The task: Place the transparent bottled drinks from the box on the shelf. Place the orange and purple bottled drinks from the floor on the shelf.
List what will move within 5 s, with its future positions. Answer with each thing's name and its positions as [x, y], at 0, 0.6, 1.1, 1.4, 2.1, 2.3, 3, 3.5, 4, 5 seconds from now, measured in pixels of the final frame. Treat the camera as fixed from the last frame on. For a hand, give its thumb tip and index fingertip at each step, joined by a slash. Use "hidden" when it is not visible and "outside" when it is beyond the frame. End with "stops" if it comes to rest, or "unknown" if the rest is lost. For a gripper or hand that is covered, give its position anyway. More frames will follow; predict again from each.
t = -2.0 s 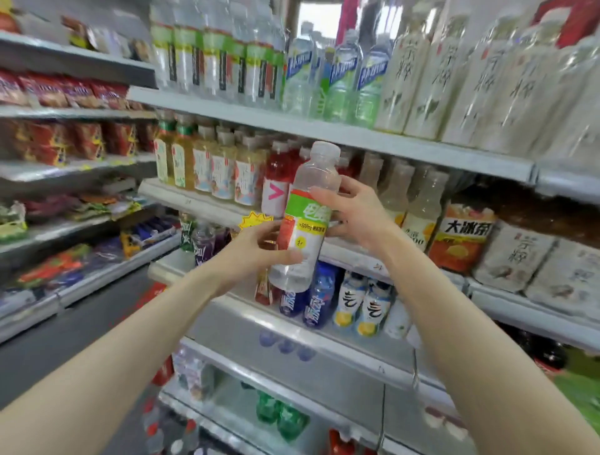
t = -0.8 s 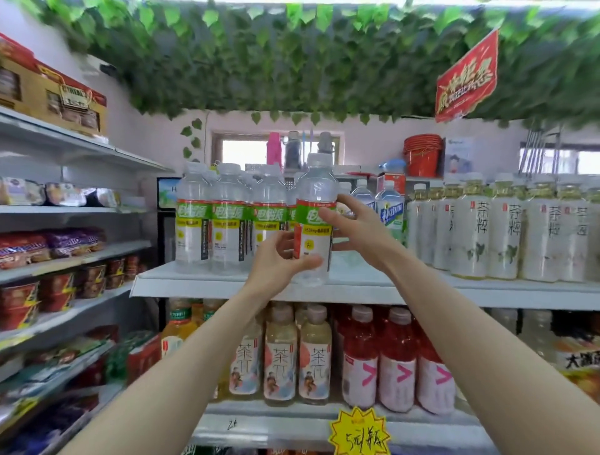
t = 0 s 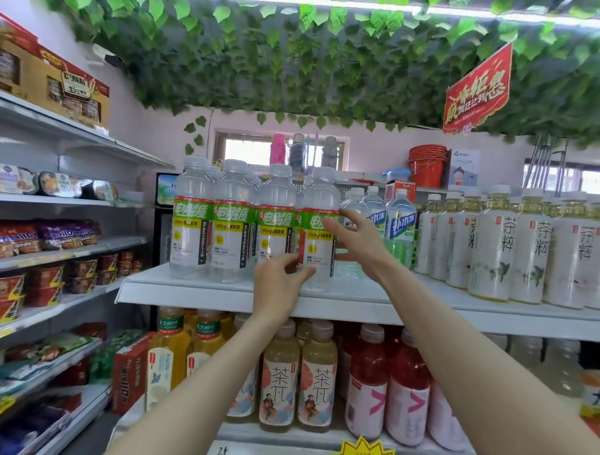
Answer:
left hand: [317, 263]/[302, 249] [306, 266]/[295, 256] [305, 266]/[293, 255] [303, 266]/[292, 255] [306, 275]/[291, 256] [311, 302]/[292, 277] outside outside unknown
right hand: [323, 217]/[326, 210] [320, 248]/[326, 233] [318, 249]/[326, 234] [317, 248]/[326, 234] [328, 249]/[339, 237] [335, 274]/[343, 261] outside outside unknown

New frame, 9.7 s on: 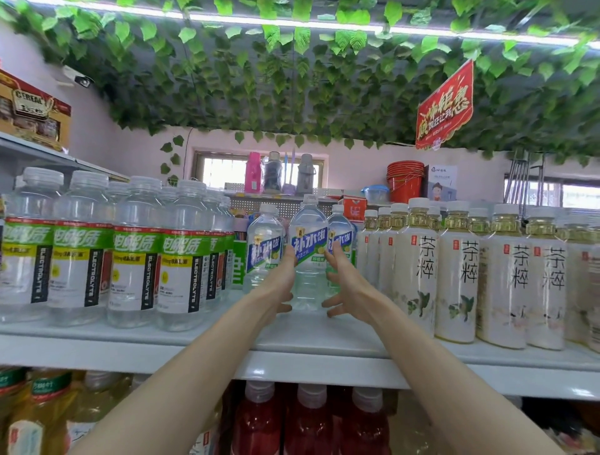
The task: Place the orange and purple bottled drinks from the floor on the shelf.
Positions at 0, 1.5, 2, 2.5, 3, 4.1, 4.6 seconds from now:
large clear bottle with blue label: [308, 253] [304, 265] [304, 265] hidden hidden hidden hidden
left hand: [290, 242]/[293, 258] [276, 305]/[279, 304] outside unknown
right hand: [334, 238]/[324, 250] [321, 300]/[326, 288] outside unknown

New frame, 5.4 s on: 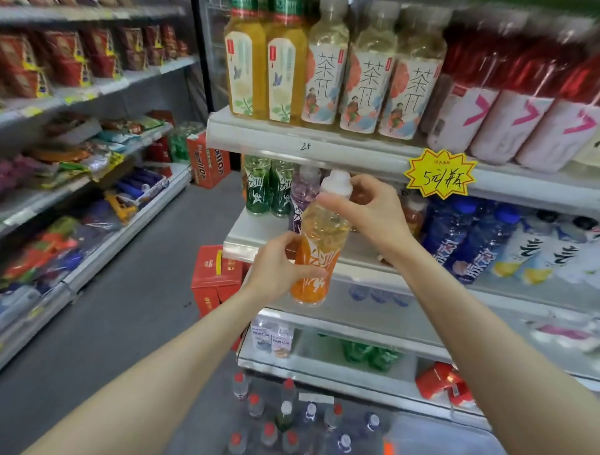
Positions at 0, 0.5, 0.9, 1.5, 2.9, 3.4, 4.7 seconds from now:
orange drink bottle with white cap: [321, 242] [337, 216] [345, 210] [339, 206] stops
left hand: [329, 272]/[311, 247] [339, 248]/[332, 226] [340, 235]/[333, 214] [328, 229]/[330, 216] [332, 311]/[331, 301] [330, 431]/[330, 422] [349, 449]/[350, 440]
right hand: [317, 193]/[331, 187] [338, 218]/[345, 198] [348, 204]/[359, 188] [347, 202]/[352, 194] [357, 307]/[357, 302] [349, 434]/[350, 430] outside/[393, 450]

